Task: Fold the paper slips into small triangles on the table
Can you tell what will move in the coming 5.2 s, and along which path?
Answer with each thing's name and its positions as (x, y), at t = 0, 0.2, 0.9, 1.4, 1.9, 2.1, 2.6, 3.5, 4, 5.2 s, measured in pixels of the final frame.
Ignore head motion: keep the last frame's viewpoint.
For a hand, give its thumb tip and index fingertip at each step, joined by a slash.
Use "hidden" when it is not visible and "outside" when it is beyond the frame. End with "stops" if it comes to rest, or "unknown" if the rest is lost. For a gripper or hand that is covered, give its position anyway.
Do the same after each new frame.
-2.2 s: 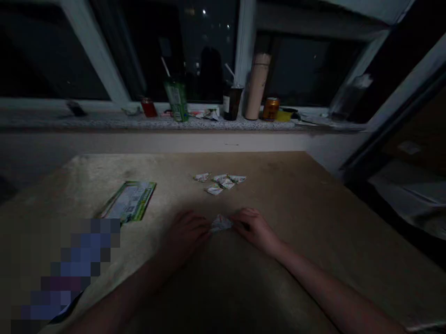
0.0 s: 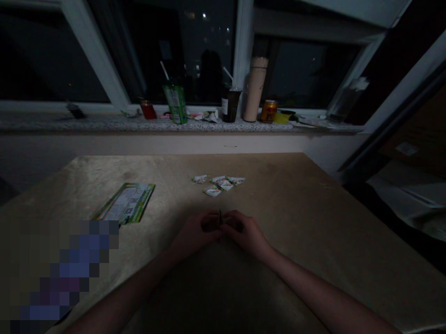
folded green and white paper slip: (220, 220) (219, 226) (218, 228) (219, 228) (219, 221) (219, 221) (220, 222) (223, 223) (224, 225) (223, 230)
left hand: (223, 232)/(222, 216) (221, 230)/(222, 217) (212, 227)/(220, 216) (210, 229)/(220, 218) (221, 232)/(223, 215) (223, 237)/(220, 208) (223, 236)/(222, 233) (219, 224)/(224, 234) (221, 226)/(223, 235) (220, 224)/(222, 229)
right hand: (222, 228)/(221, 219) (222, 228)/(220, 219) (225, 226)/(219, 221) (229, 225)/(224, 222) (229, 227)/(225, 217) (228, 227)/(226, 209) (227, 225)/(228, 220) (220, 232)/(225, 231) (221, 237)/(220, 236) (220, 241)/(220, 239)

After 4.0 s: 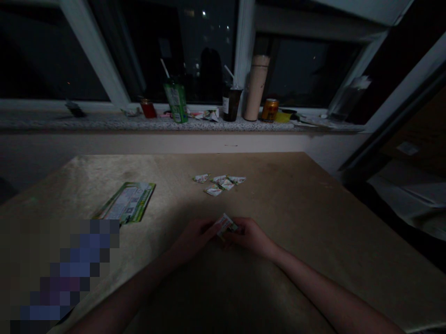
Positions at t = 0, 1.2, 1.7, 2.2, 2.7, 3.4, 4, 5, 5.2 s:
folded green and white paper slip: (225, 225) (224, 229) (227, 236) (228, 234) (230, 235) (225, 225) stops
left hand: (222, 225)/(224, 234) (222, 223)/(223, 228) (222, 225)/(224, 233) (225, 235)/(221, 248) (223, 230)/(222, 244) (219, 220)/(221, 229) (219, 219)/(218, 230) (219, 228)/(221, 221) (217, 231)/(227, 229)
right hand: (222, 237)/(221, 236) (222, 241)/(222, 238) (228, 223)/(231, 231) (229, 221)/(231, 230) (228, 220)/(232, 231) (231, 219)/(230, 232) (230, 218)/(235, 233) (230, 223)/(234, 226) (229, 224)/(235, 226)

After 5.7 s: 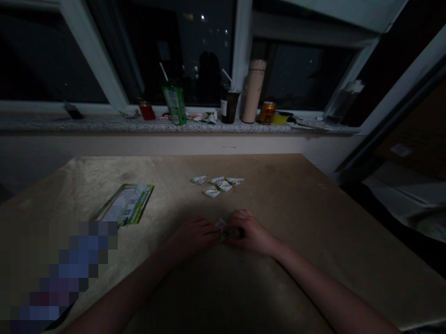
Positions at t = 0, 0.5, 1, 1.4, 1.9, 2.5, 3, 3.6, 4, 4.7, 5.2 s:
left hand: (217, 239)/(222, 238) (216, 228)/(220, 230) (214, 225)/(212, 225) (215, 224)/(213, 226) (225, 246)/(229, 230) (232, 267)/(226, 235) (233, 267)/(226, 235) (233, 269)/(225, 234) (233, 270)/(225, 234) (238, 273)/(224, 232) (236, 273)/(227, 229)
right hand: (226, 242)/(226, 233) (224, 232)/(227, 230) (224, 226)/(230, 228) (225, 224)/(228, 223) (225, 222)/(228, 226) (222, 221)/(229, 226) (224, 223)/(227, 222) (224, 223)/(225, 225) (226, 223)/(225, 224) (226, 222)/(225, 225) (227, 218)/(227, 213)

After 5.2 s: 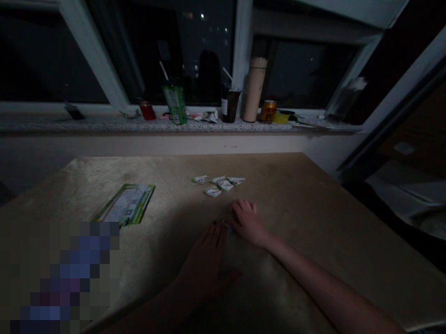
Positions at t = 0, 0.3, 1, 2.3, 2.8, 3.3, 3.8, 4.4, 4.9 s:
left hand: (238, 272)/(229, 228) (238, 271)/(229, 229) (242, 270)/(230, 229) (236, 256)/(231, 229) (211, 225)/(209, 220) (209, 228)/(210, 219) (214, 225)/(210, 218) (215, 228)/(219, 222) (220, 226)/(219, 221)
right hand: (229, 217)/(229, 213) (232, 225)/(225, 204) (233, 225)/(225, 206) (231, 229)/(226, 201) (232, 229)/(226, 200) (231, 229)/(225, 203) (230, 229)/(224, 203) (226, 229)/(221, 208) (224, 229)/(223, 203)

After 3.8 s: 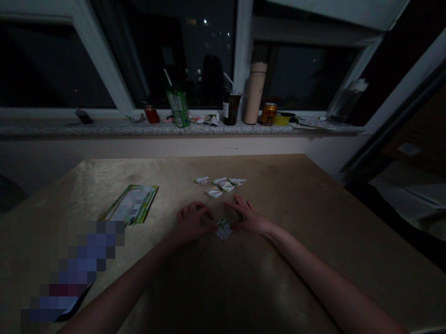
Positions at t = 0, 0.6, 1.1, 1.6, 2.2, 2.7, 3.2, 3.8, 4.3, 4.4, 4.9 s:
left hand: (216, 226)/(212, 218) (217, 229)/(220, 223) (221, 227)/(221, 222) (218, 227)/(220, 223) (217, 226)/(221, 223) (215, 229)/(221, 223) (212, 226)/(221, 223) (208, 230)/(221, 223) (216, 227)/(220, 223) (215, 228)/(219, 222) (217, 229)/(224, 222)
right hand: (232, 230)/(226, 204) (228, 230)/(223, 209) (226, 230)/(224, 204) (226, 231)/(223, 203) (223, 226)/(222, 203) (230, 224)/(223, 203) (238, 230)/(223, 207) (237, 229)/(224, 211) (230, 227)/(237, 225) (228, 231)/(236, 227) (226, 229)/(231, 224)

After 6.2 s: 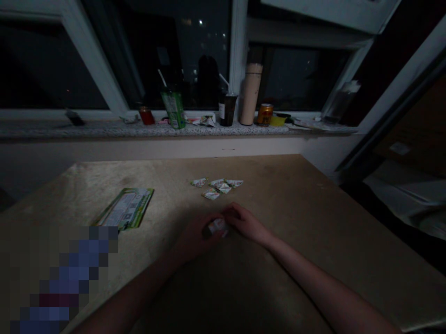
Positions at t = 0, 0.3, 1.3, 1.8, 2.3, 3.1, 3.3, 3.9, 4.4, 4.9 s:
left hand: (221, 233)/(222, 218) (220, 229)/(222, 218) (216, 234)/(219, 226) (217, 235)/(218, 231) (222, 241)/(220, 230) (221, 237)/(224, 233) (220, 235)/(223, 233) (216, 236)/(215, 231) (215, 228)/(214, 229) (215, 226)/(215, 228)
right hand: (225, 218)/(224, 215) (224, 223)/(225, 223) (227, 226)/(228, 228) (226, 225)/(225, 225) (226, 239)/(224, 234) (224, 242)/(222, 234) (223, 239)/(223, 233) (222, 236)/(221, 237) (222, 225)/(225, 224) (222, 222)/(225, 223)

